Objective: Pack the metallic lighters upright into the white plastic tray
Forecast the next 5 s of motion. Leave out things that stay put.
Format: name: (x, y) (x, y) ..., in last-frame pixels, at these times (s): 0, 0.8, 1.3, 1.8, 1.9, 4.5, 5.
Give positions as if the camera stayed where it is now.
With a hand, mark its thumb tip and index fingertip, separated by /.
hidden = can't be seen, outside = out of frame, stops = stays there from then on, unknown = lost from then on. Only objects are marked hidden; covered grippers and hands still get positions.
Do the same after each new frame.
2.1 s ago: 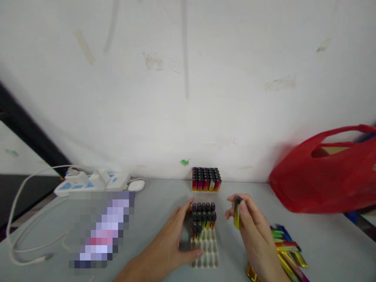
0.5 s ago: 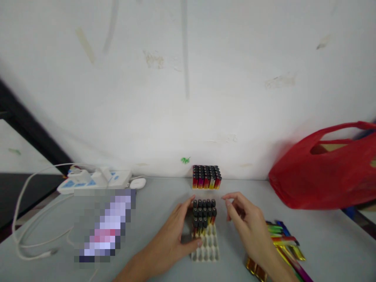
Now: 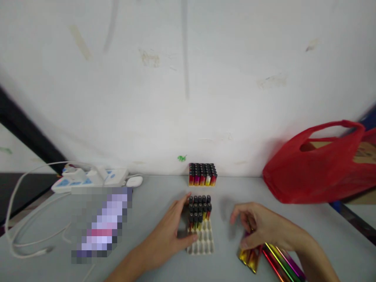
magenta and gold lighter: (248, 241) (217, 224) (219, 218) (228, 207) (223, 208) hidden (222, 218)
right hand: (243, 246)/(234, 229) (224, 222)/(223, 219) (219, 217)/(218, 217) (221, 205)/(220, 203) (219, 205)/(219, 209) unknown

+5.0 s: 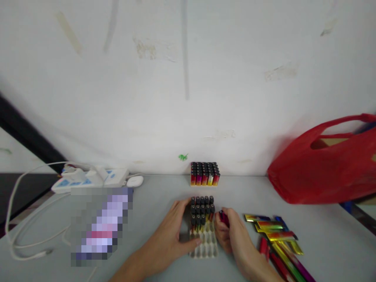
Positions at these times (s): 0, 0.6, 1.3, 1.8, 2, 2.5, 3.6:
magenta and gold lighter: (224, 219) (230, 211) (212, 224) (210, 220) stops
blue and gold lighter: (257, 218) (257, 218) (257, 218) (257, 218) (257, 218) (257, 218) (294, 218)
right hand: (217, 205)/(225, 230) (231, 198)/(221, 203) (208, 229)/(206, 222) (208, 225)/(205, 220) (210, 221)/(206, 214) (247, 203)/(248, 203) (280, 216)/(281, 200)

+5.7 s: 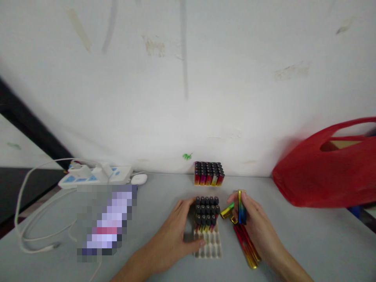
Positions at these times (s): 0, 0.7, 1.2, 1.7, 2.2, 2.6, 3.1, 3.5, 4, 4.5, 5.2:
blue and gold lighter: (241, 208) (239, 200) (241, 215) (238, 222) (237, 221) (236, 221) (237, 223) (236, 222) (229, 213) (223, 219) (220, 217)
left hand: (202, 241)/(201, 200) (202, 240)/(201, 200) (207, 266)/(201, 200) (206, 270)/(199, 197) (205, 270)/(198, 197) (204, 269)/(198, 197) (205, 271)/(198, 198) (205, 272)/(199, 198) (203, 262)/(196, 193) stops
right hand: (241, 193)/(231, 204) (235, 200)/(226, 199) (237, 198)/(242, 231) (230, 206)/(236, 237) (230, 203)/(238, 237) (232, 207)/(232, 233) (229, 206)/(235, 236) (229, 203)/(231, 234) (228, 213)/(219, 211) (221, 223)/(218, 218) (225, 216)/(222, 207)

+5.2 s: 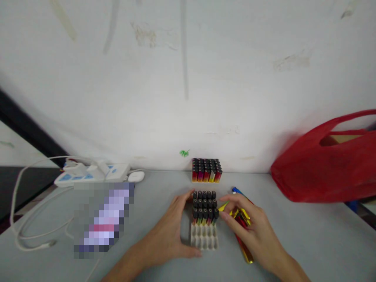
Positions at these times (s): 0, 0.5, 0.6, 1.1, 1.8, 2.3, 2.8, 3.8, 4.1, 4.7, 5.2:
blue and gold lighter: (241, 194) (242, 196) (242, 195) (242, 197) (247, 200) (233, 220) (229, 222) (227, 223) stops
right hand: (222, 213)/(219, 204) (243, 192)/(241, 193) (243, 194)/(240, 194) (243, 195)/(242, 196) (242, 199)/(240, 205) (226, 204)/(235, 235) (224, 202)/(232, 235) unknown

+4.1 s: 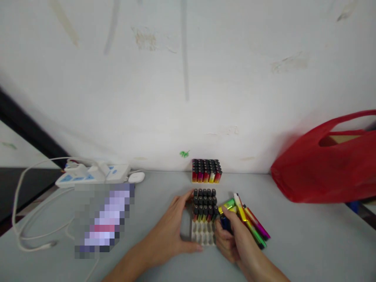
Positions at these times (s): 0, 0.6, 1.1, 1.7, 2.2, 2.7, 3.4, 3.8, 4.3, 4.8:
blue and gold lighter: (226, 223) (226, 225) (226, 223) (226, 227) (203, 238) (201, 230) (200, 230) (198, 226) (196, 223) (195, 222)
right hand: (218, 205)/(225, 236) (219, 209)/(226, 238) (219, 210)/(224, 236) (226, 219)/(216, 223) (202, 246)/(198, 236) (204, 240)/(201, 224) (203, 240)/(199, 225) (203, 238)/(198, 220) (207, 235)/(200, 218) (237, 201)/(239, 198)

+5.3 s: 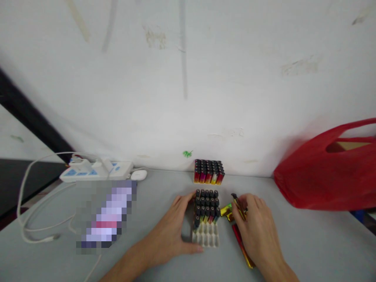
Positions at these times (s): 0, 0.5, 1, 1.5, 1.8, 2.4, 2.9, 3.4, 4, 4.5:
silver and gold lighter: (239, 206) (243, 208) (237, 221) (235, 219) (233, 222) (231, 224) (232, 224) (233, 225) (231, 222) (230, 224)
right hand: (234, 201)/(238, 208) (234, 198)/(236, 214) (233, 203)/(240, 235) (231, 204)/(237, 237) (230, 203)/(235, 239) (230, 211)/(236, 243) (233, 213)/(237, 242) (233, 213)/(238, 242) (232, 212)/(235, 240) (228, 212)/(233, 243)

